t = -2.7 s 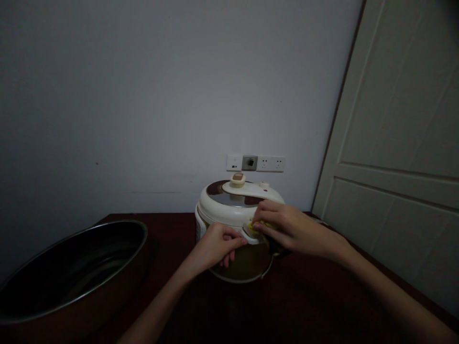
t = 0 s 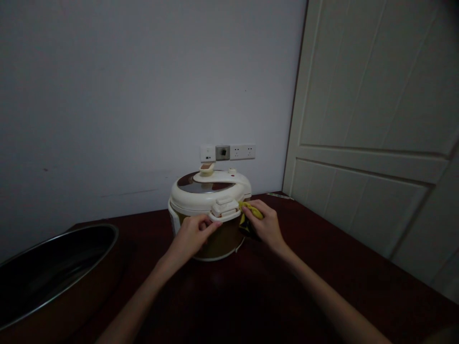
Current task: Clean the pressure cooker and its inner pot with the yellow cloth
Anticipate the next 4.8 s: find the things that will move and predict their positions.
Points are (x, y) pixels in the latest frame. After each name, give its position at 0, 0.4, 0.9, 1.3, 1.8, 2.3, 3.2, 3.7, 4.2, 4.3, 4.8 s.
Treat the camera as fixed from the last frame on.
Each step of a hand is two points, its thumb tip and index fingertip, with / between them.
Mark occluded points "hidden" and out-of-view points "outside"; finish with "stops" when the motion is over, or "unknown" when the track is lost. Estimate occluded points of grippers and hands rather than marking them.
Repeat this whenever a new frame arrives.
yellow cloth: (250, 213) (249, 215) (230, 239) (248, 216) (246, 223) (235, 232) (237, 241) (206, 228) (217, 236) (211, 238) (229, 255)
left hand: (222, 222)/(214, 233) (221, 222)/(213, 233) (222, 222)/(215, 234) (215, 217)/(212, 235) (195, 204)/(195, 218) (189, 203)/(187, 193) (184, 200)/(188, 194) (174, 200)/(186, 195) (175, 201)/(187, 195) stops
right hand: (243, 208)/(242, 208) (242, 207)/(240, 210) (230, 238)/(225, 233) (242, 216)/(241, 215) (245, 217)/(246, 216) (236, 224)/(239, 221) (242, 229)/(242, 227) (171, 240)/(173, 240) (191, 257)/(185, 257) (185, 256)/(182, 255) (235, 257)/(228, 253)

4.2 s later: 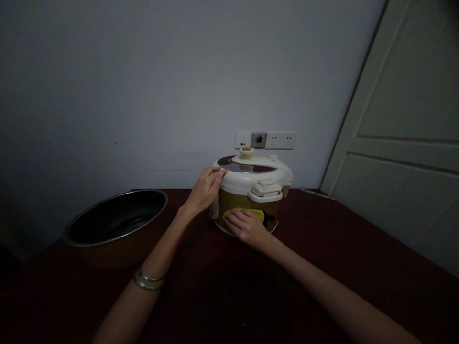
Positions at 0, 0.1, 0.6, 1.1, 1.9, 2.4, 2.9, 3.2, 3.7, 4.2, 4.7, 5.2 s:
yellow cloth: (252, 215) (246, 216) (262, 235) (285, 221) (282, 227) (281, 230) (277, 233) (271, 241) (259, 242) (257, 242) (300, 219) (281, 217)
left hand: (221, 174)/(229, 171) (222, 174)/(229, 171) (223, 175)/(229, 171) (225, 177)/(230, 170) (228, 180)/(232, 170) (228, 180)/(231, 170) (227, 179)/(231, 171) (227, 179)/(231, 171) (221, 174)/(229, 171) (222, 174)/(229, 171) (221, 169)/(223, 160) (235, 180)/(237, 171)
right hand: (228, 227)/(221, 227) (222, 226)/(218, 225) (268, 238)/(261, 234) (283, 225)/(287, 221) (279, 228)/(280, 231) (278, 230)/(277, 232) (276, 235)/(274, 236) (268, 245)/(269, 246) (263, 243)/(265, 242) (261, 244)/(263, 242) (299, 212)/(296, 210) (283, 212)/(285, 211)

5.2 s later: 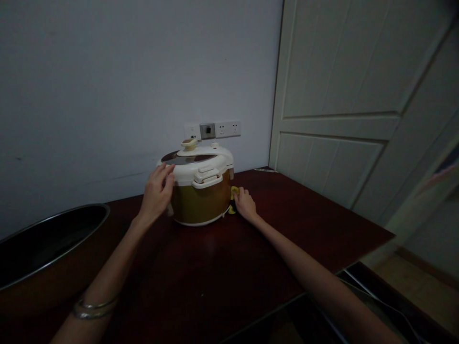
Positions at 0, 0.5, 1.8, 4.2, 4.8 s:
yellow cloth: (234, 199) (233, 201) (224, 215) hidden (236, 201)
left hand: (173, 175)/(177, 166) (180, 179)/(177, 166) stops
right hand: (234, 194)/(236, 193) (236, 204)/(236, 199) (230, 222)/(225, 217) unknown

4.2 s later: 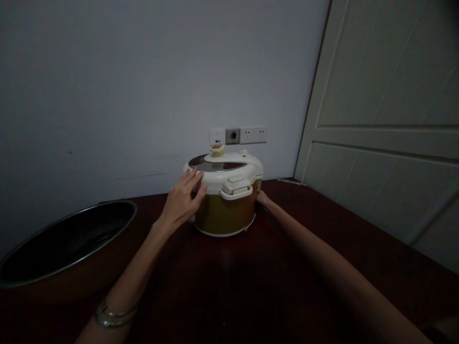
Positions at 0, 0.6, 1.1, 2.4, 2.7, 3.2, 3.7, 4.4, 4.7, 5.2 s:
yellow cloth: hidden (259, 213) (272, 202) (260, 185) (258, 194) (256, 187) (274, 181) (261, 182) (259, 187) (256, 194)
left hand: (206, 187)/(204, 173) (208, 187)/(205, 173) (192, 177)/(201, 172) (179, 185)/(184, 179) (181, 185)/(186, 180) (180, 185)/(186, 179) (180, 186)/(185, 179) (184, 184)/(188, 179) stops

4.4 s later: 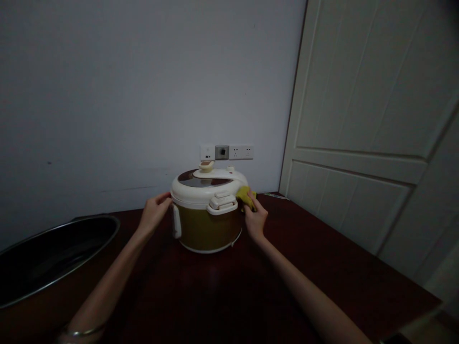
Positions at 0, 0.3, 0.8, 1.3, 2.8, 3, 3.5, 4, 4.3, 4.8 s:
yellow cloth: (246, 197) (244, 202) (241, 209) (219, 221) hidden (173, 183) (153, 186) (166, 200) (175, 212) (169, 248)
left hand: (173, 199)/(177, 193) (173, 199)/(177, 193) (173, 199)/(179, 193) (174, 199)/(178, 193) (120, 191)/(136, 186) (119, 190)/(133, 185) (153, 195)/(152, 172) (158, 203)/(160, 193) (167, 226)/(177, 218) (158, 255)/(168, 254)
right hand: (246, 201)/(246, 193) (242, 205)/(241, 198) (243, 217)/(241, 205) (228, 230)/(218, 220) unknown

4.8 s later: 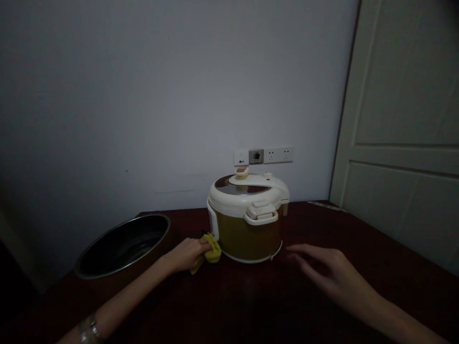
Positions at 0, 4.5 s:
yellow cloth: (209, 249) (192, 263)
white pressure cooker lid: (247, 189) (236, 184)
right hand: (297, 260)/(284, 252) (224, 165)/(224, 160)

